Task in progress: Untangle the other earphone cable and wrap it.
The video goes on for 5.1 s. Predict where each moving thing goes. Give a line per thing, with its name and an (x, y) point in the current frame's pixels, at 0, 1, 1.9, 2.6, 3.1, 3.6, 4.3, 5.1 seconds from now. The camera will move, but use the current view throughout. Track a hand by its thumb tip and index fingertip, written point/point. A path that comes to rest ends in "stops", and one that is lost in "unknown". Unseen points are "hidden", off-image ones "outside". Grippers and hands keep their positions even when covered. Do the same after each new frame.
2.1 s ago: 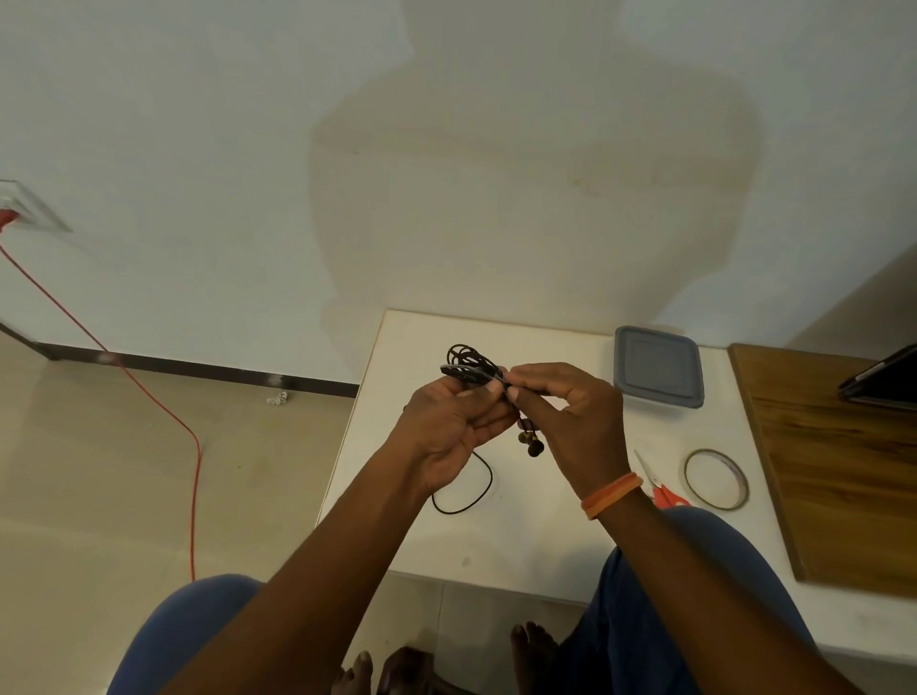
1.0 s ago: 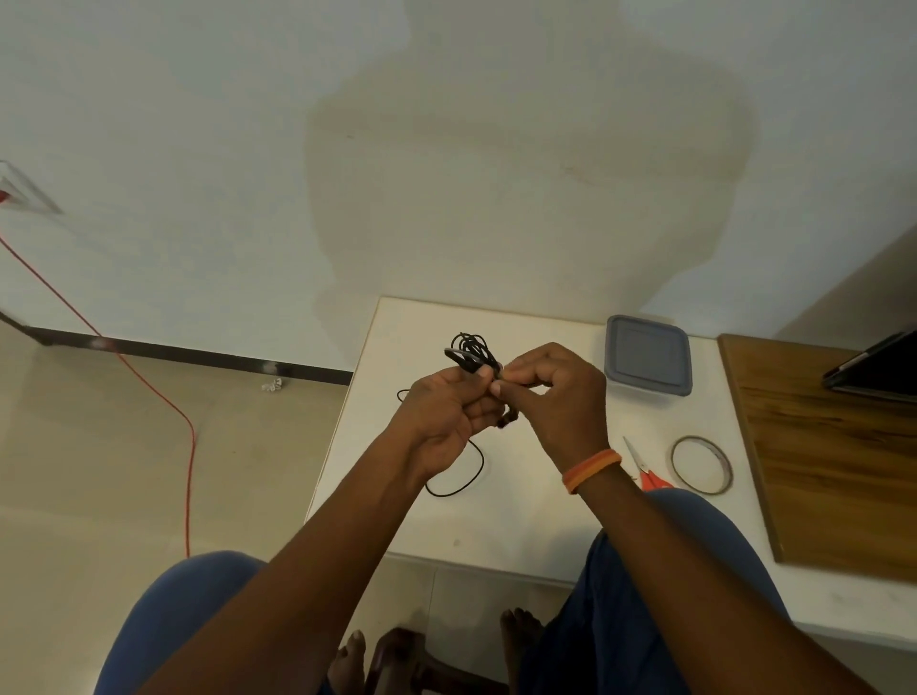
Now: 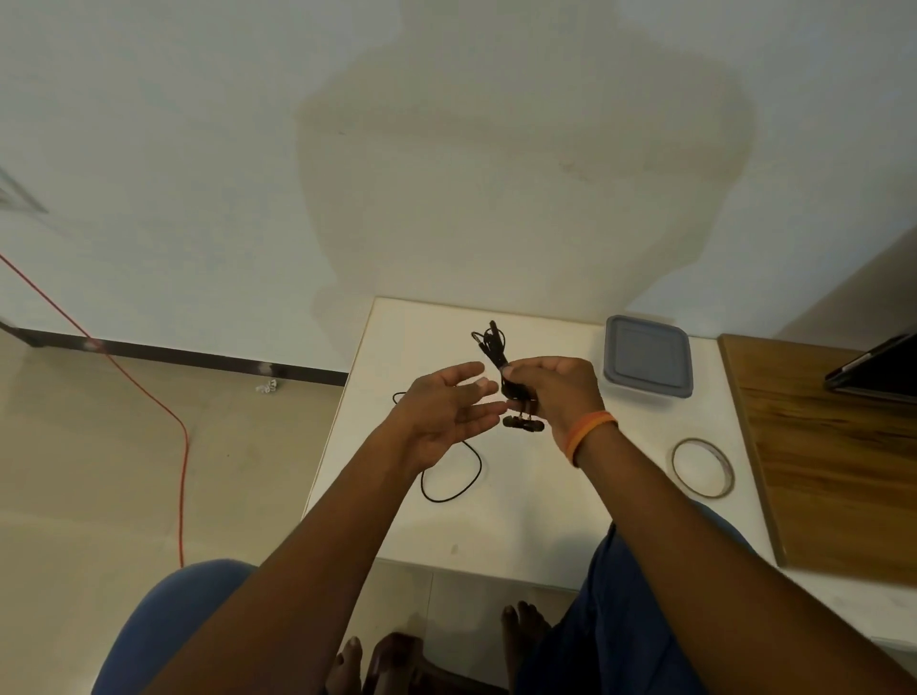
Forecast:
black earphones with dark earbuds: (502, 367) (520, 357) stops
black earphones with silver remote: (461, 481) (443, 416) (454, 424) (469, 434) (436, 446) (438, 425) (449, 365) (477, 399)
left hand: (488, 387)/(489, 372) (450, 417)/(449, 409) (464, 387)/(478, 389) (403, 406)/(399, 427) (430, 353)/(426, 376) (439, 356)/(455, 377) (420, 384)/(423, 397) (433, 348)/(447, 359)
right hand: (507, 373)/(506, 371) (556, 332)/(565, 336) (472, 390)/(453, 389) (550, 360)/(538, 360) (451, 348)/(437, 336) (508, 353)/(530, 293) (545, 302)/(526, 308) (512, 355)/(517, 311)

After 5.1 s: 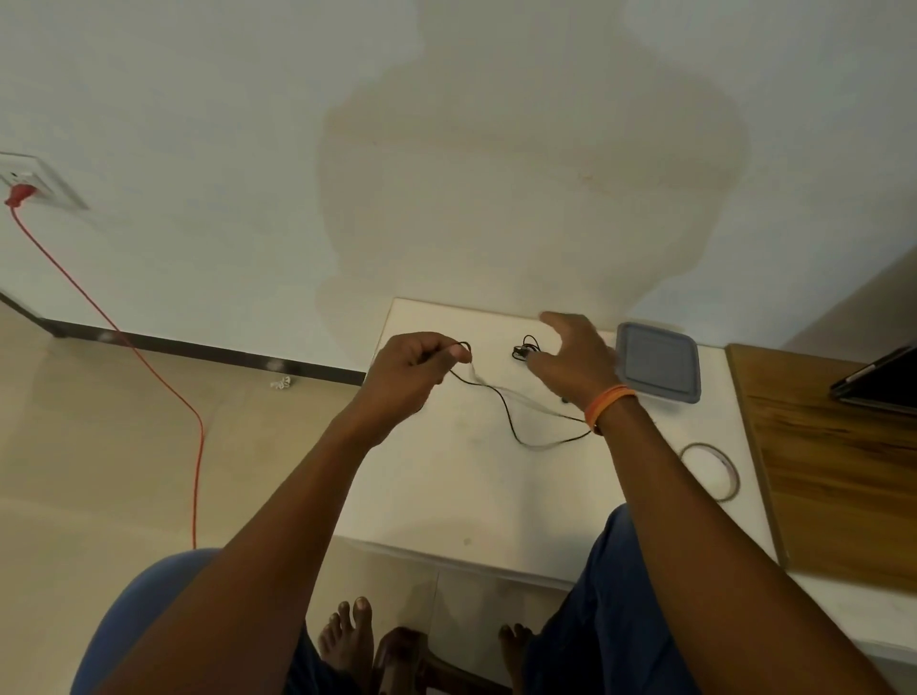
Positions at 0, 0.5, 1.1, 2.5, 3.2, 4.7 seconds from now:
black earphones with silver remote: (499, 394) (485, 411) (486, 415) (501, 452) stops
left hand: (456, 346)/(469, 357) (462, 413)/(451, 426) (420, 401)/(414, 406) (502, 380)/(495, 419) (468, 379)/(503, 344) (476, 391)/(506, 374)
right hand: (529, 355)/(534, 314) (499, 393)/(499, 401) (479, 392)/(480, 382) (520, 378)/(538, 395) (510, 365)/(497, 357) (504, 360)/(490, 375)

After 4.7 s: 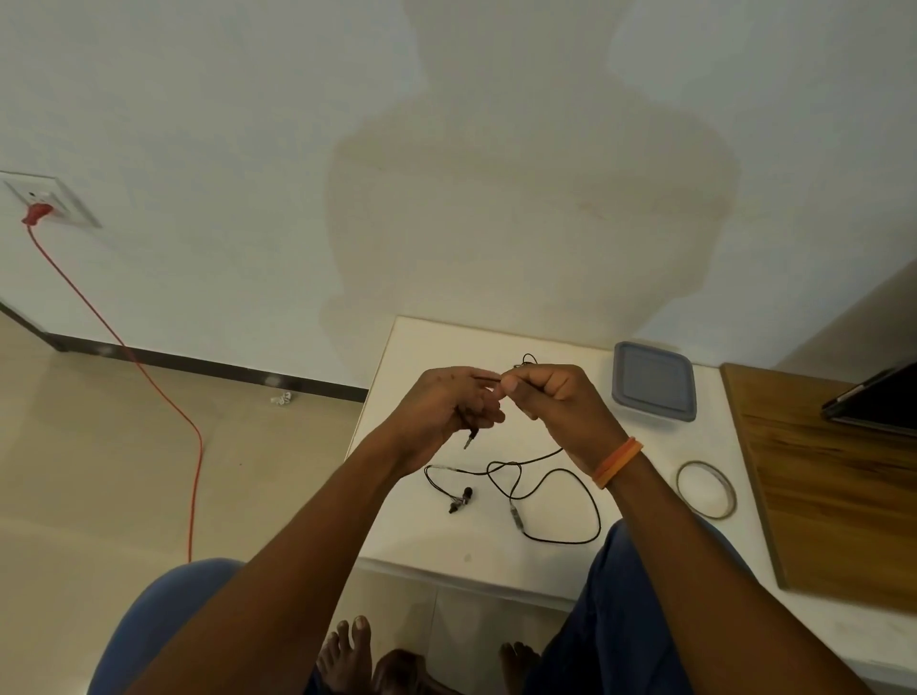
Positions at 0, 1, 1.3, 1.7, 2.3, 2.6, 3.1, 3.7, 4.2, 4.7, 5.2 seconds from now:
black earphones with silver remote: (504, 470) (497, 493) (499, 527) (500, 514) (495, 489) (477, 501) (487, 504) (510, 479) (509, 512) (516, 467) (490, 388)
left hand: (479, 407)/(508, 391) (489, 345)/(509, 334) (413, 373)/(446, 317) (478, 390)/(488, 416) (495, 329)/(546, 350) (451, 349)/(453, 304) (508, 377)/(495, 449) (468, 321)/(522, 323) (443, 345)/(447, 309) (523, 399)/(480, 463) (439, 302)/(434, 373)
right hand: (507, 377)/(493, 392) (471, 393)/(467, 420) (459, 424)/(454, 443) (501, 395)/(495, 393) (486, 378)/(488, 409) (455, 418)/(445, 434) (480, 429)/(489, 439) (491, 382)/(492, 406) (468, 415)/(457, 418) (514, 391)/(499, 385) (509, 380)/(497, 372)

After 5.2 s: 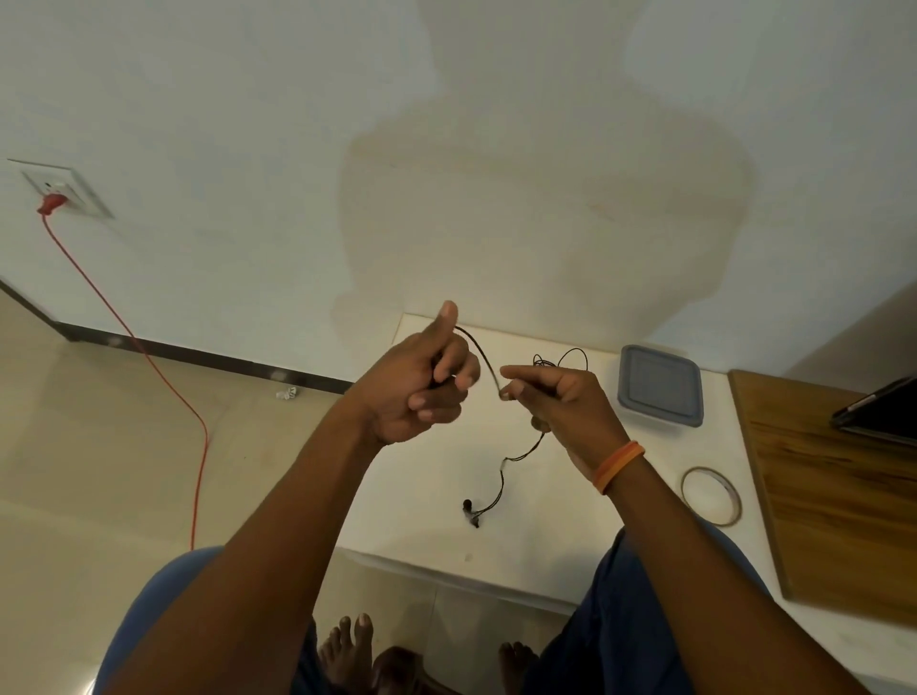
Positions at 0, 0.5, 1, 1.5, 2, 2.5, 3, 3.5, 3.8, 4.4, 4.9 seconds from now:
black earphones with silver remote: (496, 387) (440, 372) (477, 419) (471, 440) (436, 365) (484, 414) (478, 420) (471, 426) (467, 429) (500, 380) (506, 389)
left hand: (447, 299)/(440, 370) (424, 295)/(461, 301) (488, 404)/(477, 439) (512, 363)/(501, 438) (412, 295)/(463, 304) (503, 375)/(491, 430) (506, 347)/(480, 414) (492, 345)/(472, 413) (503, 349)/(504, 416) (483, 351)/(500, 388) (492, 345)/(522, 355)
right hand: (515, 380)/(503, 372) (465, 409)/(449, 427) (491, 433)/(485, 432) (502, 381)/(497, 390) (460, 414)/(445, 424) (502, 414)/(493, 414) (510, 383)/(487, 382) (493, 405)/(472, 398) (500, 393)/(484, 402) (514, 386)/(496, 387) (535, 361)/(519, 355)

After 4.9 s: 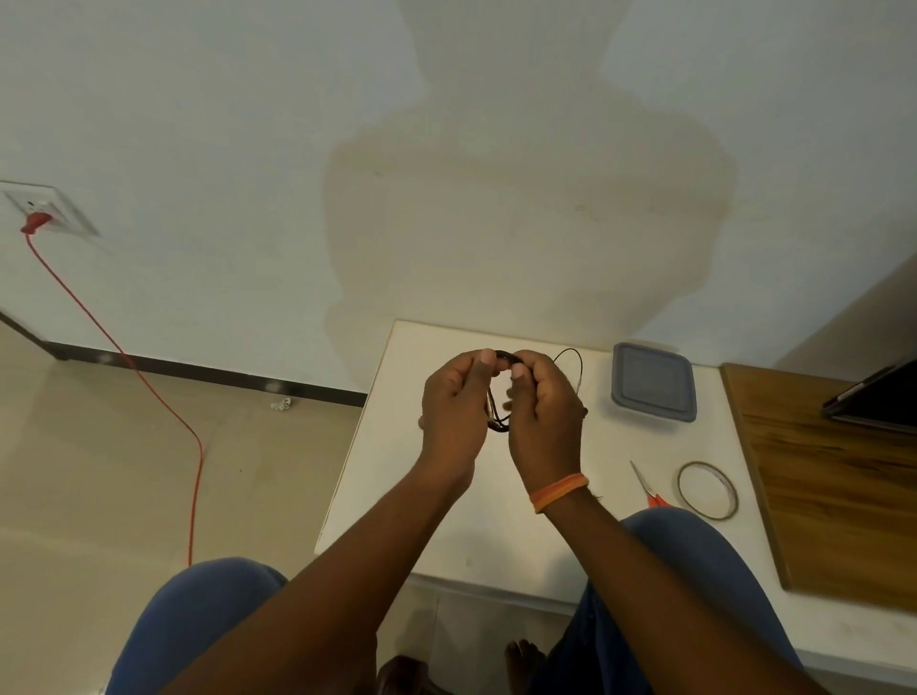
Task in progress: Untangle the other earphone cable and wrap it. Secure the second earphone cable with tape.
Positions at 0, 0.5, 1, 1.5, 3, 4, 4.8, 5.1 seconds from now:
black earphones with silver remote: (499, 391) (482, 385) (490, 391) (487, 395) (498, 425) (477, 370) (491, 367) (499, 378)
roll of clear tape: (706, 490) (706, 490) (706, 490) (706, 490) (708, 489) (522, 397) (499, 449) (497, 458)
left hand: (482, 349)/(512, 357) (471, 368)/(495, 372) (485, 366)/(505, 373) (466, 363)/(477, 377) (495, 405)/(510, 416) (472, 357)/(498, 375) (492, 349)/(506, 381) (501, 359)/(512, 391)
right hand: (526, 363)/(510, 357) (482, 392)/(471, 368) (488, 399)/(468, 389) (488, 398)/(481, 368) (724, 533)/(713, 502) (544, 378)/(539, 379) (524, 409)/(508, 387) (528, 413)/(515, 404)

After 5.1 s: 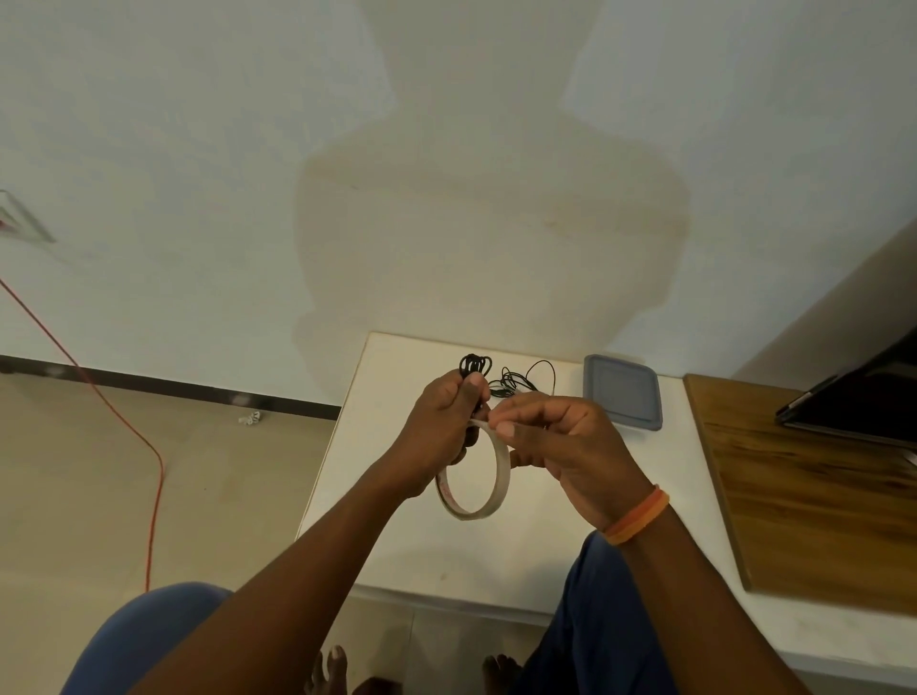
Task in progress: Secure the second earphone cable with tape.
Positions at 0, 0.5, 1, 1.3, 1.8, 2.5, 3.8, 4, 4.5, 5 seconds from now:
black earphones with silver remote: (474, 390) (509, 423) (474, 400) (471, 381) (466, 395) (478, 398) (435, 385) (438, 388) (447, 390) (446, 389)
roll of clear tape: (473, 469) (481, 506) (495, 463) (505, 462) (510, 467) (513, 458) (492, 444) (487, 448) (505, 448) (504, 446)
left hand: (476, 370)/(487, 403) (527, 412)/(514, 449) (474, 392)/(480, 422) (470, 373)/(479, 403) (469, 405)/(476, 415) (519, 434)/(478, 417) (483, 388)/(443, 390) (486, 394)/(445, 396) (496, 394)/(454, 396) (495, 393)/(453, 395)
right hand: (503, 424)/(491, 415) (525, 412)/(514, 407) (532, 413)/(521, 408) (521, 416)/(519, 408) (523, 416)/(520, 409) (517, 419)/(517, 418) (516, 470)/(520, 422) (619, 450)/(626, 450) (620, 505)/(645, 500) (616, 508)/(637, 517)

